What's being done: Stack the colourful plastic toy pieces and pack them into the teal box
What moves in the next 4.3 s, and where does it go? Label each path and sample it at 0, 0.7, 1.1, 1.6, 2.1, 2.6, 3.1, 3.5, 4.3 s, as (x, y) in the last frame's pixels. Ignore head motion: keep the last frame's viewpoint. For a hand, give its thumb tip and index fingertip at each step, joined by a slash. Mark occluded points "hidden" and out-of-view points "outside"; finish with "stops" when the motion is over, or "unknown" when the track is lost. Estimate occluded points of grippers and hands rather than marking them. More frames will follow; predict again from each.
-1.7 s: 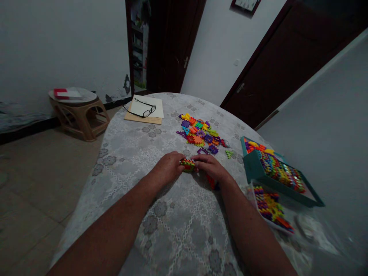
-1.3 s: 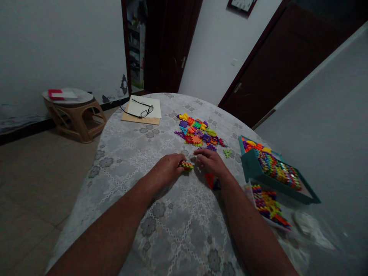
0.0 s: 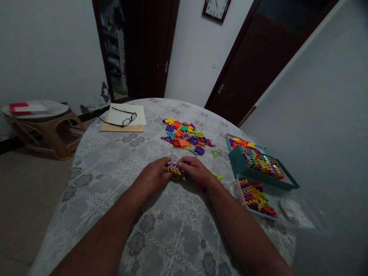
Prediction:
stack of multicoloured flat toy pieces: (175, 170) (176, 172) (176, 172) (175, 171) (173, 169) (174, 169) (230, 154) (267, 162) (264, 163)
purple flat toy piece: (199, 151) (199, 152) (195, 151) (176, 167) hidden hidden hidden hidden hidden
left hand: (168, 174)/(173, 164) (172, 177)/(173, 173) (171, 177)/(173, 173) (170, 176)/(173, 169) (170, 175)/(172, 173) (176, 174)/(173, 171) stops
right hand: (176, 165)/(178, 171) (200, 156)/(200, 153) (198, 150)/(196, 152) (182, 166)/(181, 169) (174, 174)/(174, 170) (174, 177)/(177, 171) (231, 156)/(232, 154) (263, 163)/(265, 161) (262, 170)/(258, 163)

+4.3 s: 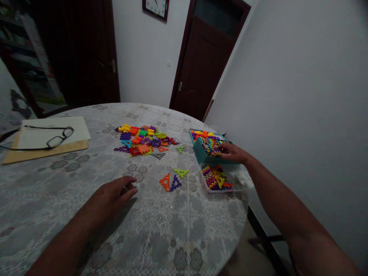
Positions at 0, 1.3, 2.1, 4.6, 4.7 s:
right hand: (218, 155)/(215, 150) (214, 161)/(209, 152) (183, 188)/(176, 176) (161, 195)/(153, 187) (160, 194)/(153, 185)

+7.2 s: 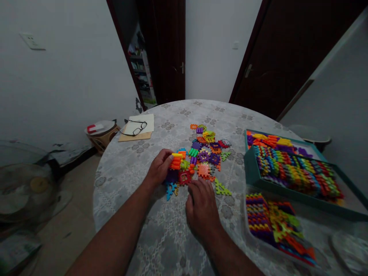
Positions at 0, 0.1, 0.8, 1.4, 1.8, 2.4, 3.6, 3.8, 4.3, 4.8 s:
stack of orange and yellow ribbed toy pieces: (177, 161) (177, 161) (195, 187) (199, 189) (188, 202) (195, 191) (270, 162) (312, 128) (315, 141) hidden
left hand: (175, 156)/(175, 156) (175, 156)/(175, 156) (192, 179)/(193, 175) (196, 177)/(197, 179) (189, 175)/(193, 171) (188, 171)/(193, 170) (160, 151)/(165, 152) unknown
right hand: (193, 197)/(187, 184) (193, 196)/(186, 185) (199, 187)/(202, 181) (197, 186)/(201, 182) (185, 203)/(187, 200) (195, 194)/(194, 191) (269, 162)/(267, 149) (312, 131)/(311, 124) (298, 134)/(304, 130) (278, 136)/(276, 132)

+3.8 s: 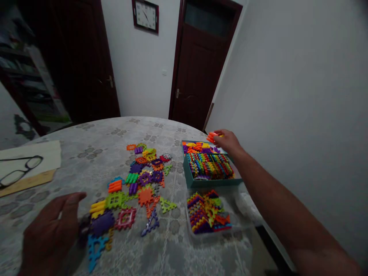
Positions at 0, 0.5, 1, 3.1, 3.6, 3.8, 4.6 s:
stack of orange and yellow ribbed toy pieces: (213, 137) (219, 144) hidden hidden hidden hidden hidden
orange ribbed toy piece: (115, 186) (115, 186) (115, 186) (115, 186) (118, 185) (119, 184) (139, 204)
right hand: (214, 139)/(213, 135) (211, 141)/(213, 138) (198, 147)/(197, 144) (133, 230)/(123, 229) stops

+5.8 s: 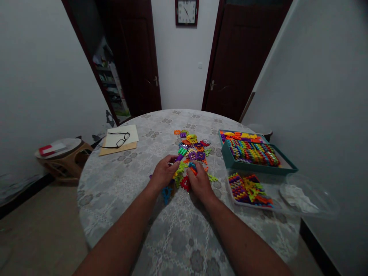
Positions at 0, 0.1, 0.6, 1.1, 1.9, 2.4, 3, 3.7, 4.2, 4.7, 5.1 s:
orange ribbed toy piece: (193, 170) (192, 171) (191, 177) (189, 182) (189, 176) (185, 172) (188, 165) (191, 156) (241, 125) hidden hidden
light blue square toy piece: (193, 166) (191, 166) (191, 170) (192, 173) (191, 171) hidden hidden (181, 175) stops
purple ribbed toy piece: (179, 158) (180, 158) (192, 167) hidden hidden hidden hidden hidden hidden hidden hidden
left hand: (180, 161)/(181, 159) (179, 161)/(181, 159) (189, 176)/(191, 170) (183, 171)/(182, 172) (184, 171)/(184, 173) (185, 165)/(187, 169) (188, 172)/(194, 166) (157, 156)/(157, 156) (160, 158)/(160, 160) (161, 159)/(161, 161) (162, 161)/(163, 163)
right hand: (189, 169)/(189, 162) (190, 169)/(188, 162) (189, 168)/(187, 162) (194, 182)/(197, 181) (195, 177)/(194, 178) (182, 175)/(182, 177) (180, 171)/(181, 169) (191, 160)/(195, 161) (234, 118)/(238, 120) (234, 118)/(237, 118) (199, 139)/(196, 138)

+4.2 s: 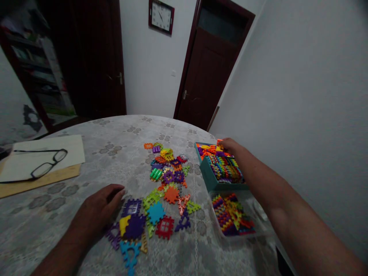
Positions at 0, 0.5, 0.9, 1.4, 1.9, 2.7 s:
green ribbed toy piece: (156, 175) (156, 175) (156, 175) (156, 175) (149, 177) (173, 150)
yellow ribbed toy piece: (167, 154) (167, 154) (167, 154) (164, 156) (169, 152) (178, 144)
right hand: (214, 134)/(216, 136) (213, 134)/(215, 134) (178, 157)/(174, 155) (164, 158)/(162, 154) (151, 180)/(150, 175) (175, 150)/(172, 147)

